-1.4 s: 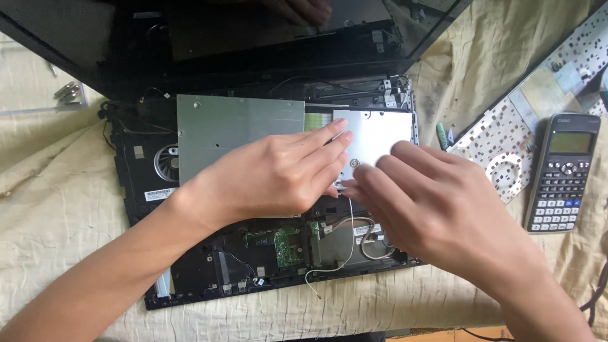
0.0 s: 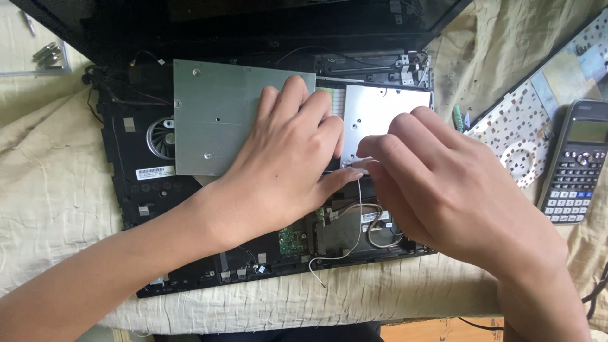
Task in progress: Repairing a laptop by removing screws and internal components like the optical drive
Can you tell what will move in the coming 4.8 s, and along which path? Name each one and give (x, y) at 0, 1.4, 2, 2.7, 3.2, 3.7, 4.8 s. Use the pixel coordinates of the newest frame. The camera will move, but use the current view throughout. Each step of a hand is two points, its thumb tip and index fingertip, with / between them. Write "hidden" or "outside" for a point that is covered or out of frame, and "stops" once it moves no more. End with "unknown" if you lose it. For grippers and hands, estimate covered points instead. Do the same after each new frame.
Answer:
white precision screwdriver: (363, 165) hidden (364, 162) (366, 161) (490, 159) (562, 112) (535, 134)
left hand: (376, 178)/(319, 157) (349, 141)/(328, 173) (351, 143)/(326, 172) (348, 140)/(327, 165) (354, 172)/(319, 157) (366, 175)/(324, 151) (363, 172)/(322, 153)
right hand: (372, 160)/(375, 153) (367, 150)/(385, 151) (365, 165)/(371, 142) (367, 167)/(361, 149) (483, 164)/(477, 136) (551, 116)/(573, 104) (518, 136)/(528, 139)

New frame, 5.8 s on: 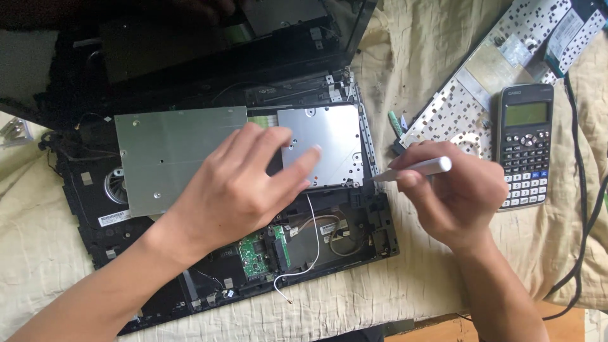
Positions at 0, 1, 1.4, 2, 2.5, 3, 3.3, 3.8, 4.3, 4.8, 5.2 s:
white precision screwdriver: (412, 171) (390, 176) (393, 164) (383, 186) (371, 182) (379, 190) (361, 189) (367, 189) (378, 190) (368, 190) (368, 191)
left hand: (306, 173)/(311, 150) (316, 218)/(337, 188) (313, 220)/(338, 188) (313, 221)/(333, 190) (310, 218)/(331, 191) (313, 216)/(332, 188) (312, 212)/(332, 187) (315, 207)/(335, 186) stops
right hand: (402, 172)/(400, 163) (372, 174)/(391, 176) (369, 167)/(394, 178) (365, 190)/(378, 192) (382, 161)/(408, 195) (410, 197)/(396, 192) (362, 175)/(377, 179) (390, 184)/(371, 179) (360, 192)/(384, 163) (374, 187)/(375, 178) (380, 189)/(368, 174)

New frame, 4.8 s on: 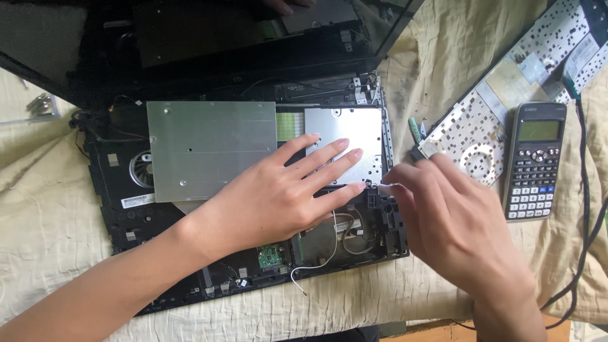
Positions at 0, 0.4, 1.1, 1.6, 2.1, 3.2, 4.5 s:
white precision screwdriver: (389, 189) (391, 189) (387, 189) (403, 189) (388, 189) (415, 165) (442, 159)
right hand: (395, 187)/(398, 178) (402, 188)/(392, 173) (397, 191)/(391, 176) (378, 189)/(388, 176) (404, 186)/(388, 174) (405, 173)/(401, 167) (427, 159)/(407, 187)

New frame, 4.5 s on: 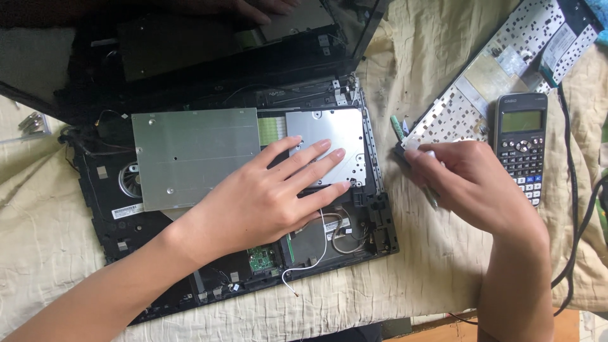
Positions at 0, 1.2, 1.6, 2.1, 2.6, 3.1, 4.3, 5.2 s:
white precision screwdriver: (423, 155) (471, 100) (453, 121) (447, 105) (492, 92) outside hidden hidden
right hand: (408, 156)/(392, 184) (490, 77)/(462, 97) (453, 136)/(455, 114) (454, 96)/(446, 107) (456, 88)/(470, 101) outside outside outside

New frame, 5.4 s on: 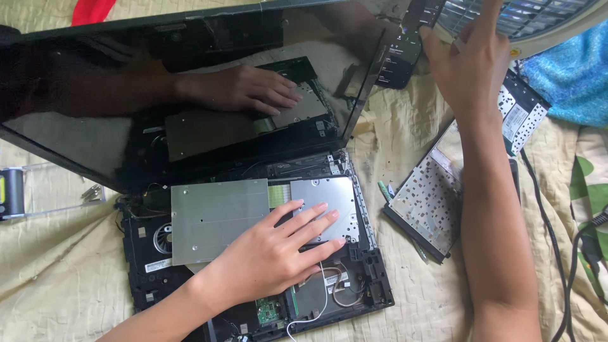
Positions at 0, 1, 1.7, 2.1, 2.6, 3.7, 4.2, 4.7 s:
right hand: (423, 25)/outside (440, 20)/outside (431, 24)/outside (433, 25)/outside (432, 31)/outside (432, 28)/outside (425, 29)/outside (432, 25)/outside

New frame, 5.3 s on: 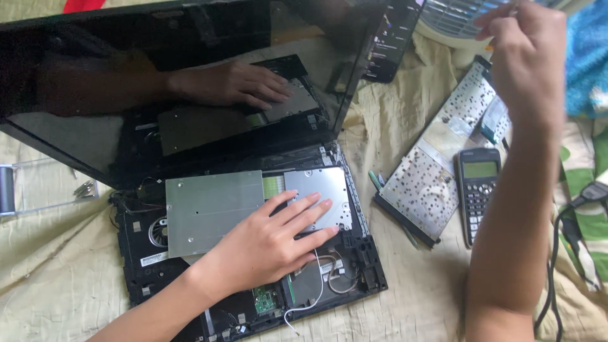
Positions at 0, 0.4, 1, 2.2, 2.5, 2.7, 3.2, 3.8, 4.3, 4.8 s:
white precision screwdriver: hidden (480, 148) (429, 149) (371, 191) (352, 197) (348, 199) (355, 201) (359, 201) (356, 201) (355, 204)
right hand: (499, 29)/(471, 28) (462, 156)/(452, 150) (428, 143)/(423, 148) (361, 183)/(377, 189) (355, 197)/(357, 193) (356, 203)/(343, 190) (356, 188)/(360, 191) (359, 202)/(353, 183) (355, 193)/(360, 184) (359, 203)/(352, 191)

